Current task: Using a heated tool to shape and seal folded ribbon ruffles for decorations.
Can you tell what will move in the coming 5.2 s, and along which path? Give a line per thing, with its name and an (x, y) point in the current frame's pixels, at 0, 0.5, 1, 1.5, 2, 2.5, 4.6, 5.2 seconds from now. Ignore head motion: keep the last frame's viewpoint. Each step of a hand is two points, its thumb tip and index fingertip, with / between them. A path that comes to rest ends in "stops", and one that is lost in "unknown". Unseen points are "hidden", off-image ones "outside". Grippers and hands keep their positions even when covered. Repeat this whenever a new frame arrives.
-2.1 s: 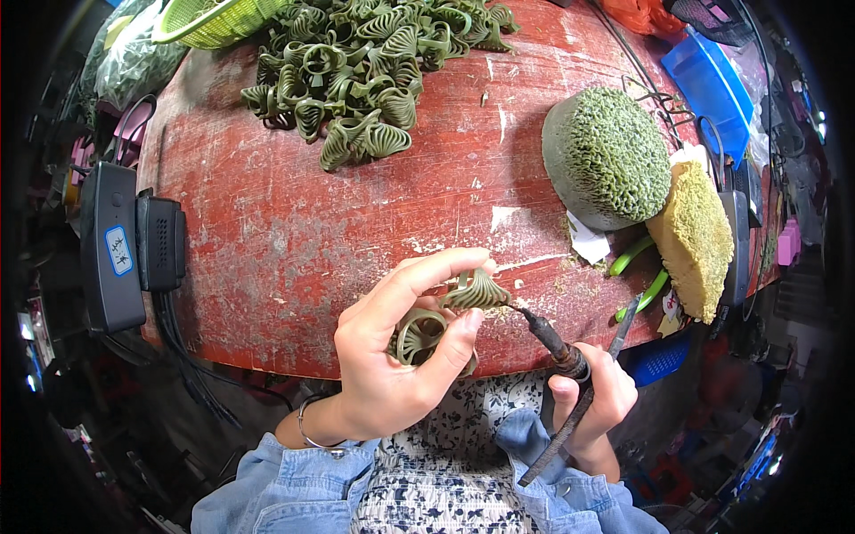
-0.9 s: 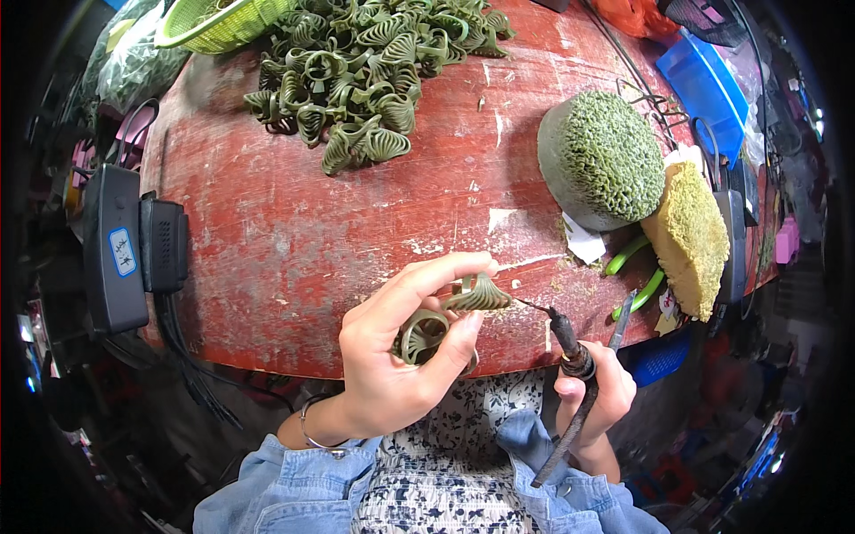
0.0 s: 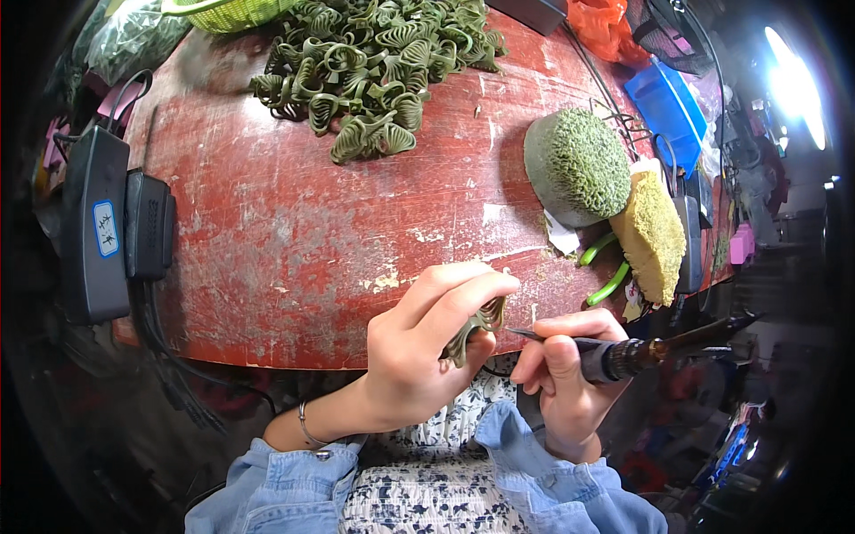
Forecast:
black soldering iron: (639, 355) (628, 358) (643, 347) (608, 269) (609, 270) (609, 286) (658, 359) (652, 371)
pointed metal file blade: (601, 352) (619, 352) (629, 338) (605, 275) (608, 277) (606, 286) (638, 344) (640, 353)
handful of green ribbed rings: (473, 330) (473, 335) (476, 320) outside hidden hidden hidden hidden
pile of green ribbed rings: (370, 68) (370, 68) (370, 68) (370, 68) (370, 68) (413, 71) (434, 124) (434, 124)
left hand: (479, 327)/(506, 284) (477, 329)/(506, 288) (481, 319)/(511, 272) outside outside (368, 133)/(360, 106) (497, 342)/(521, 333) (521, 367)/(546, 348)
right hand: (565, 337)/(553, 325) (552, 325)/(559, 308) (571, 308)/(574, 291) (564, 271)/(549, 272) (563, 277)/(550, 280) (562, 289)/(546, 288) (595, 361)/(570, 350) (593, 366)/(571, 352)

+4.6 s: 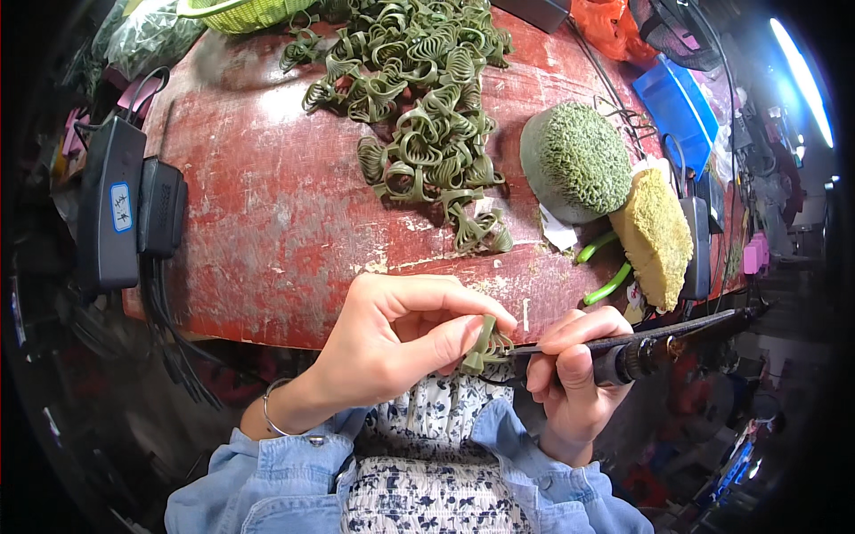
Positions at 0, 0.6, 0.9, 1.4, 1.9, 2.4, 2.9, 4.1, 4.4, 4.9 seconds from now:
black soldering iron: (647, 355) (640, 368) (647, 381) (643, 370) (626, 393) (603, 346) (607, 338) (687, 374) (679, 349) (671, 318)
pointed metal file blade: (625, 338) (626, 347) (627, 358) (625, 352) (618, 367) (612, 302) (613, 297) (647, 337) (682, 352) (654, 364)
green ribbed ring: (486, 347) (493, 361) (491, 361) (494, 359) (502, 354) (493, 288) (535, 301) (521, 322) (519, 311) (505, 293)
left hand: (477, 326)/(504, 319) (499, 353)/(529, 337) (488, 351)/(520, 322) (494, 341)/(537, 296) (486, 351)/(540, 314) (474, 287)/(505, 238) (483, 319)/(509, 251) (503, 347)/(507, 277) (514, 349)/(502, 260) (518, 327)/(513, 262)
right hand: (576, 351)/(554, 340) (574, 357)/(554, 342) (596, 369)/(574, 348) (582, 359)/(563, 349) (564, 363)/(554, 340) (536, 326)/(535, 305) (533, 333)/(536, 304) (651, 328)/(633, 307) (645, 316)/(658, 322) (659, 312)/(648, 310)

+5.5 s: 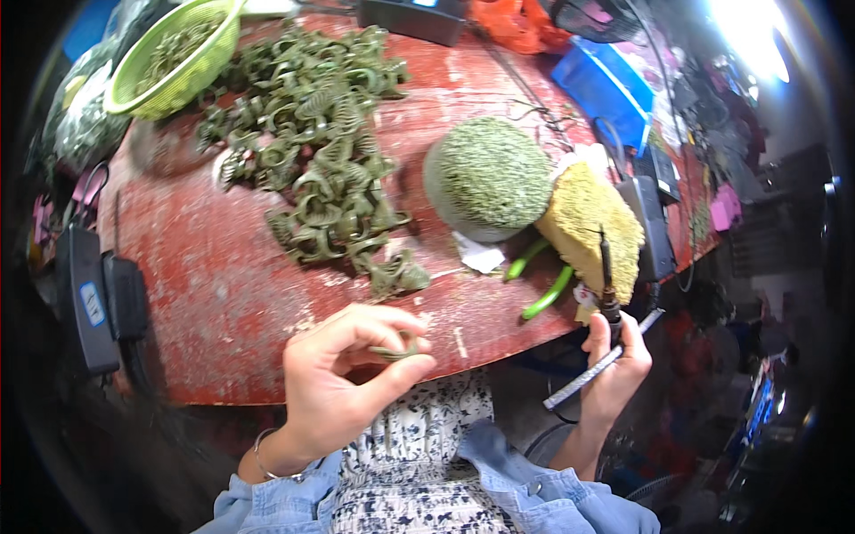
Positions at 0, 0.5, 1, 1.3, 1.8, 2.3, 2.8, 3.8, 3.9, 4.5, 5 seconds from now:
black soldering iron: (611, 310) (598, 311) (490, 360) (487, 361) (485, 361) (486, 361) (488, 359) (485, 359) (485, 359) (494, 360) (486, 359)
pointed metal file blade: (604, 362) (596, 363) (509, 396) stops
green ribbed ring: (397, 350) (399, 331) (394, 319) (393, 315) (391, 312) (390, 311) (389, 310) (389, 310) (389, 310) (387, 310) hidden
left hand: (422, 360)/(404, 356) (403, 349)/(380, 324) (397, 337)/(374, 291) stops
right hand: (594, 316)/(603, 314) (580, 325)/(598, 317) (453, 381)/(486, 350) stops

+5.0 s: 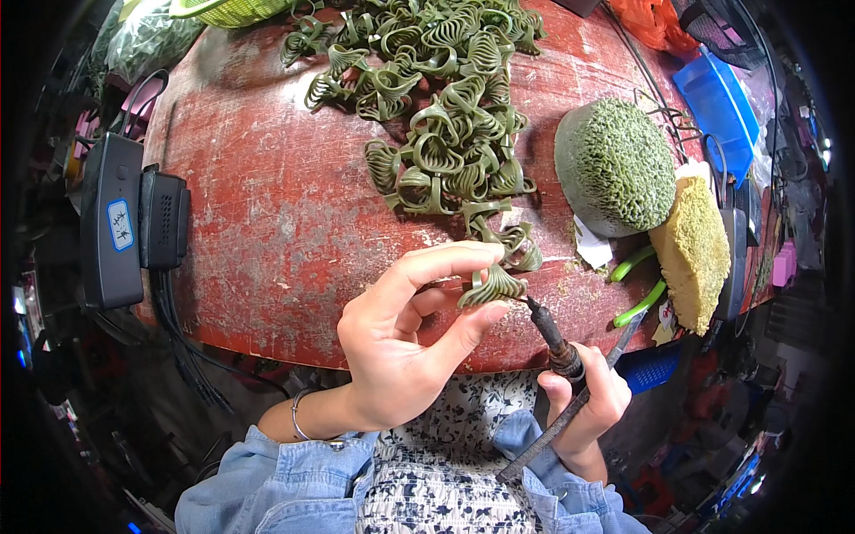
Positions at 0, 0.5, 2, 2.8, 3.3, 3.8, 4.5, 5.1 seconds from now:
black soldering iron: (565, 358) (570, 357) (600, 366) (562, 354) (569, 355) stops
pointed metal file blade: (577, 402) (579, 401) (601, 409) (583, 395) stops
right hand: (523, 374)/(564, 347) (527, 372)/(565, 346) (580, 374)/(603, 348) (529, 368)/(569, 339) stops

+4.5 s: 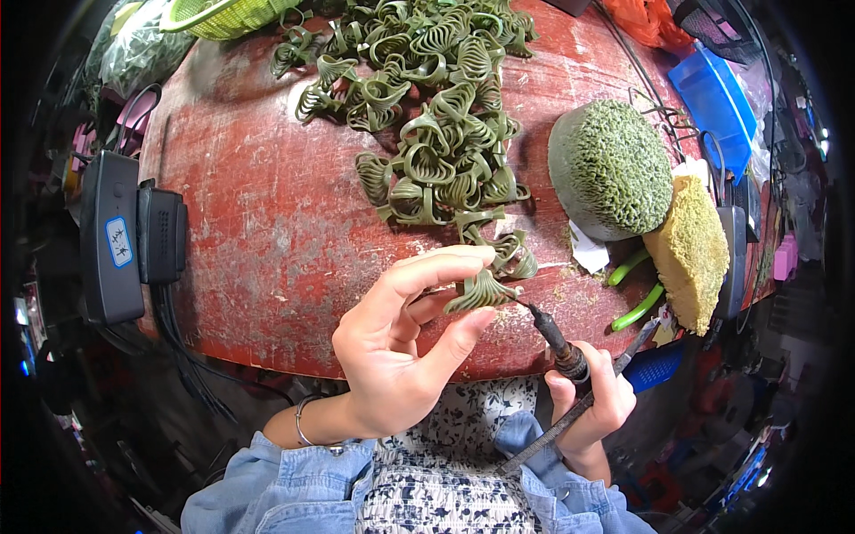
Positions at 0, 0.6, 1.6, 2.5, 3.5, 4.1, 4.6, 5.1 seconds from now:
black soldering iron: (569, 358) (570, 358) (593, 331) (595, 343) (613, 408) (607, 431) (607, 417) (622, 377)
pointed metal file blade: (584, 402) (585, 402) (585, 380) (601, 392) (598, 395) (578, 403) (590, 397) (605, 380)
green ribbed ring: (481, 292) hidden (468, 291) (447, 307) (403, 281) (407, 274) (410, 271) (443, 296)
green ribbed ring: hidden hidden hidden (506, 334) (474, 312) (472, 307) (473, 308) (500, 319)
right hand: (528, 375)/(573, 342) (530, 373)/(573, 342) (538, 333)/(571, 305) (533, 367)/(522, 354) (553, 378)/(547, 332) (543, 413)/(532, 359) (542, 383)/(533, 340) (564, 351)/(568, 297)

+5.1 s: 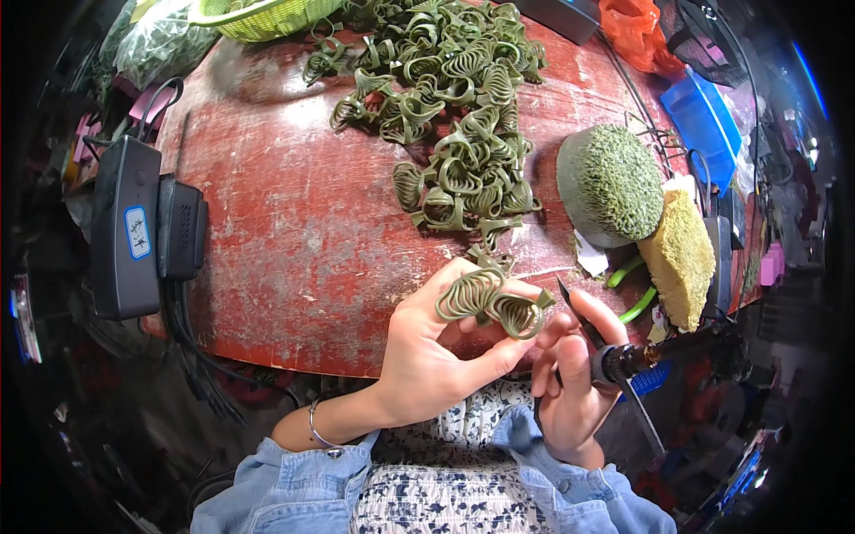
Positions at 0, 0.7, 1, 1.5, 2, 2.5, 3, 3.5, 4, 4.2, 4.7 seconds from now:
black soldering iron: (628, 360) (621, 384) (627, 376) (636, 393) (648, 374) (701, 363) (667, 383) (670, 392) (657, 366) (667, 373) (601, 361)
pointed metal file blade: (613, 364) (621, 381) (628, 370) (631, 378) (644, 366) (672, 336) (642, 355) (666, 367) (650, 343) (645, 350) (606, 305)
green ribbed ring: (469, 294) (463, 305) (466, 307) (473, 308) (470, 310) (481, 316) (475, 310) (478, 310) (498, 325) (500, 323) (482, 323)
green ribbed ring: (520, 314) (524, 327) (527, 324) (532, 332) (530, 339) (531, 352) (531, 340) (526, 350) (524, 367) (524, 367) (527, 326)
left hand: (526, 340)/(522, 280) (511, 328)/(520, 295) (512, 330)/(518, 300) (518, 335)/(527, 310) (521, 331)/(525, 317) (529, 344)/(539, 326) (520, 335)/(541, 316) (513, 339)/(534, 324) (504, 363)/(547, 324) (503, 364)/(549, 327) (511, 331)/(528, 287)
right hand: (577, 339)/(577, 294) (564, 355)/(566, 313) (556, 348)/(546, 318) (564, 354)/(555, 326) (591, 329)/(585, 304) (675, 327)/(646, 307) (626, 341)/(603, 327) (629, 360)/(609, 343) (594, 341)/(578, 342) (618, 347)/(590, 346) (536, 356)/(539, 332)

